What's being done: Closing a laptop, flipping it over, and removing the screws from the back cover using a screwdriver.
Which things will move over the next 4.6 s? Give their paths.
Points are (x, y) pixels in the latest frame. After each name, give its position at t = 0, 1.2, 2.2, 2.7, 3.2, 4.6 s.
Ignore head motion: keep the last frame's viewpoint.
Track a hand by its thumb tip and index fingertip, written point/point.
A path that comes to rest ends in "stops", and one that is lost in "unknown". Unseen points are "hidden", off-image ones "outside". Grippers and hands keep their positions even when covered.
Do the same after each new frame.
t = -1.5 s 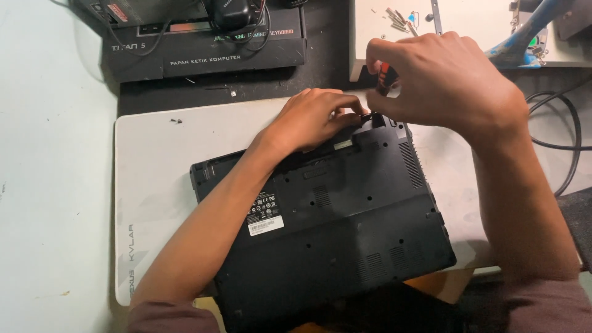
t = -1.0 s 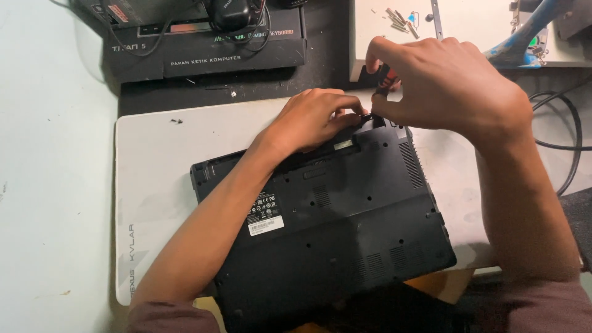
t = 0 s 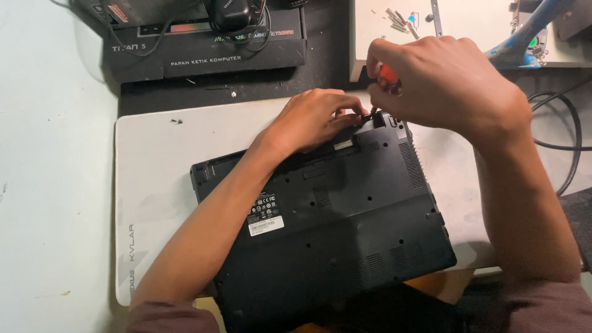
black Acer laptop: (326, 220) (326, 220) (326, 220) (326, 220) (326, 220) (309, 229)
orange and black screwdriver: (387, 80) (390, 82) (391, 82) (402, 52) hidden hidden
left hand: (352, 123)/(359, 116) (356, 120)/(359, 116) (356, 121)/(360, 115) (285, 94)/(282, 92) (146, 128)/(145, 131) (265, 151)/(261, 152)
right hand: (383, 89)/(390, 70) (394, 92)/(394, 77) (381, 86)/(395, 74) (385, 43)/(394, 36) unknown

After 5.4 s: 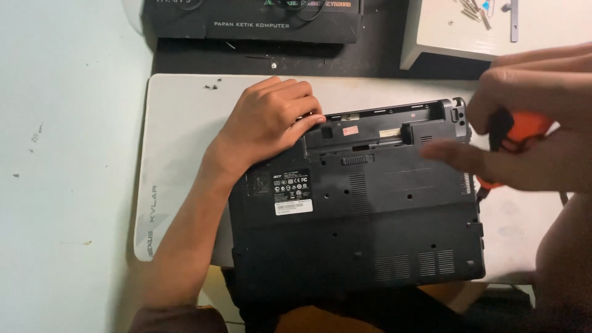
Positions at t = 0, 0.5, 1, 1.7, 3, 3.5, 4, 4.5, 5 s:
black Acer laptop: (356, 203) (354, 206) (354, 205) (371, 201) (352, 202) (357, 203) (358, 200) (354, 201) (355, 194)
orange and black screwdriver: (511, 148) (485, 108) (485, 108) (473, 84) hidden hidden hidden (557, 78) (514, 73)
left hand: (319, 113)/(312, 115) (314, 116)/(308, 116) (315, 116)/(309, 115) (240, 116)/(231, 138) (210, 108)/(226, 129) (209, 148)/(232, 129) (207, 141)/(234, 126) (220, 154)/(250, 125) (229, 146)/(257, 117)
right hand: (435, 159)/(495, 134) (425, 96)/(478, 92) (425, 97)/(475, 96) (464, 98)/(441, 69) unknown

